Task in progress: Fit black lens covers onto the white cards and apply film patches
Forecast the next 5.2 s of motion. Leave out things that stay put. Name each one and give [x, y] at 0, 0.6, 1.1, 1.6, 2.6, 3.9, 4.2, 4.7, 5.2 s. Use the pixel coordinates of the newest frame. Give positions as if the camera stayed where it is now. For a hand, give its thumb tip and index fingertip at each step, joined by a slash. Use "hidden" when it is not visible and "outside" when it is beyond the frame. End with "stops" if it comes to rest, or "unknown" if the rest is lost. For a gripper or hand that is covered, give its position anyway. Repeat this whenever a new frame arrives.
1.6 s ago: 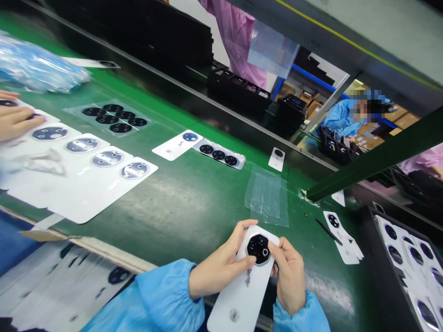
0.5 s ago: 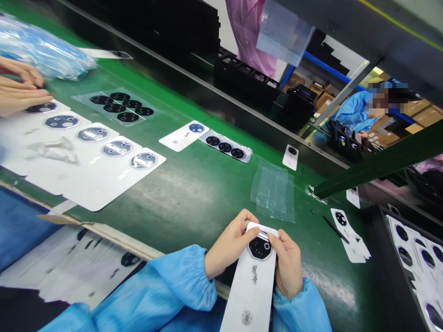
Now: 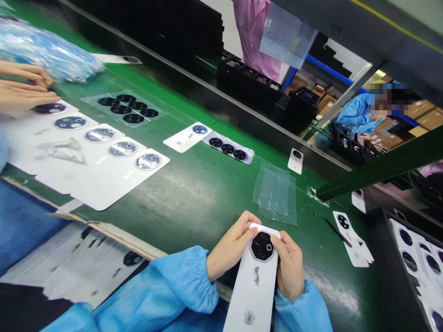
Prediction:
white card with black lens cover: [255, 280] [246, 277] [244, 270] [241, 244] [240, 127] stops
left hand: [258, 229]/[258, 228] [265, 229]/[257, 235] [267, 244]/[262, 231] [253, 220]/[251, 225] [212, 199]/[218, 188] [255, 166]/[256, 163] [259, 162]/[254, 159] [252, 153]/[255, 148] [243, 120]/[244, 124]
right hand: [271, 235]/[275, 247] [266, 233]/[268, 245] [270, 240]/[267, 237] [263, 224]/[258, 231] [238, 122]/[240, 122] unknown

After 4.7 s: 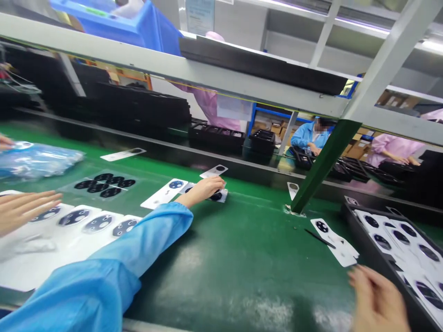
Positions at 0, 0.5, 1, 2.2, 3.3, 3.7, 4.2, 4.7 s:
sheet of six black lens covers: [210, 194] [204, 188] [240, 240] [259, 256] [275, 251] [270, 254] [274, 234] [266, 248]
plastic sheet of black lens covers: hidden hidden [242, 241] [245, 261] [203, 193] stops
left hand: [225, 191]/[227, 186] [208, 170]/[211, 172] [233, 202]/[244, 210] [250, 217]/[252, 224] [262, 222]/[262, 215] [269, 235]/[267, 236] [265, 237]/[270, 241] [269, 237]/[285, 231]
right hand: [353, 273]/[358, 264] [211, 203]/[212, 197] [252, 203]/[246, 194] [272, 219]/[266, 218] [280, 218]/[277, 220] [280, 224]/[279, 226] [275, 236]/[271, 239] [280, 233]/[277, 243]

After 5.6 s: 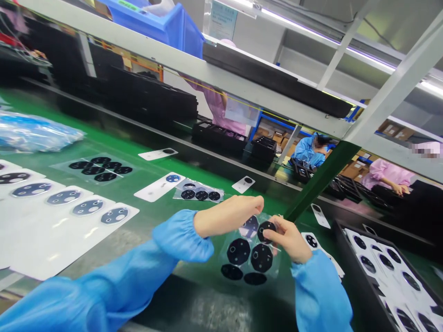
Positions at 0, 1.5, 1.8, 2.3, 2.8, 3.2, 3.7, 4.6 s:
sheet of six black lens covers: [251, 251] [240, 236] [241, 236] [240, 236] [250, 225] [248, 221] stops
clear protective film: hidden [240, 237] [241, 237] [239, 237] [249, 226] [248, 222] [246, 220] [223, 251]
left hand: [256, 214]/[257, 213] [260, 207]/[260, 206] [261, 208]/[260, 206] [261, 207]/[261, 204] [262, 202]/[264, 197] [253, 210]/[255, 207] [248, 202]/[251, 198] [250, 215]/[254, 210]
right hand: [262, 231]/[267, 231] [261, 206]/[260, 210] [259, 208]/[259, 213] [248, 222]/[245, 227] [237, 231]/[233, 235] [234, 223]/[230, 222] [233, 223]/[230, 224] [201, 287]/[194, 287]

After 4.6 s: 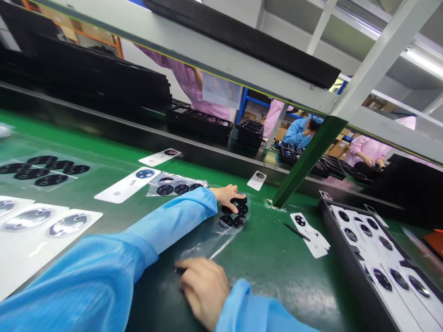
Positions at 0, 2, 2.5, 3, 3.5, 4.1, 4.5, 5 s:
white phone back card: hidden hidden hidden hidden [194, 297] [182, 298] [184, 289] [174, 292]
white phone back card: hidden hidden hidden hidden hidden [205, 301] [215, 295] [210, 293]
white phone back card: hidden hidden hidden hidden hidden [220, 303] [247, 301] [243, 292]
white phone back card: hidden hidden hidden hidden [218, 302] [235, 301] [263, 292] [271, 294]

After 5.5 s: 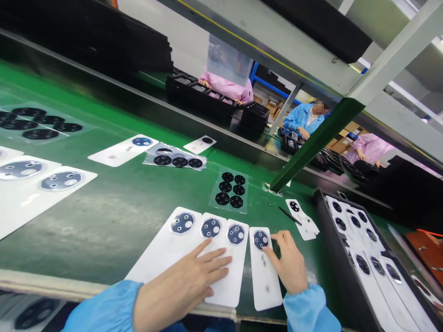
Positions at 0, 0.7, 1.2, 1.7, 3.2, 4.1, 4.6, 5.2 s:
white phone back card: [201, 251] [199, 248] [199, 248] [199, 248] [193, 258] [200, 247] [202, 252] [202, 252]
small black film patch: hidden [262, 237] [262, 239] [228, 234] [215, 230] [229, 232] [268, 201] [260, 274]
left hand: [213, 285]/[233, 276] [226, 240]/[240, 239] [226, 240]/[240, 236] [215, 249]/[220, 252] [174, 238]/[193, 235] [202, 262]/[209, 247] [209, 263]/[216, 248] [267, 276]/[259, 281]
right hand: [267, 246]/[269, 241] [268, 238]/[259, 235] [266, 238]/[259, 235] [235, 235]/[225, 234] [218, 233]/[214, 224] [230, 225]/[228, 216] [265, 201]/[267, 202] [263, 274]/[267, 281]

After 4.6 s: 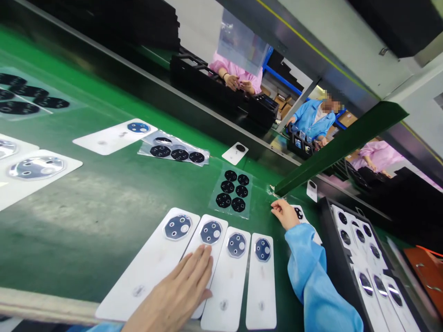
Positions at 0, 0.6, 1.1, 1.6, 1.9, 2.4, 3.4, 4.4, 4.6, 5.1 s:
small black film patch: [272, 207] [264, 302] [285, 314] [285, 300] [291, 277] [268, 252] [266, 254] [268, 256] [267, 253] [274, 245]
left hand: [205, 281]/[214, 261] [274, 308]/[263, 311] [284, 308]/outside [287, 284]/[275, 324] [283, 303]/[272, 324] [262, 274]/[261, 275] [259, 273]/[260, 274] [260, 275]/[262, 273] [260, 275]/[262, 273] [261, 271]/[262, 272]
right hand: [269, 206]/[271, 207] [268, 304]/[270, 307] [295, 327]/[297, 317] [294, 303]/[301, 291] [295, 278]/[303, 268] [274, 254]/[274, 252] [273, 253]/[268, 254] [274, 254]/[267, 252] [273, 253]/[266, 252] [276, 243]/[279, 240]

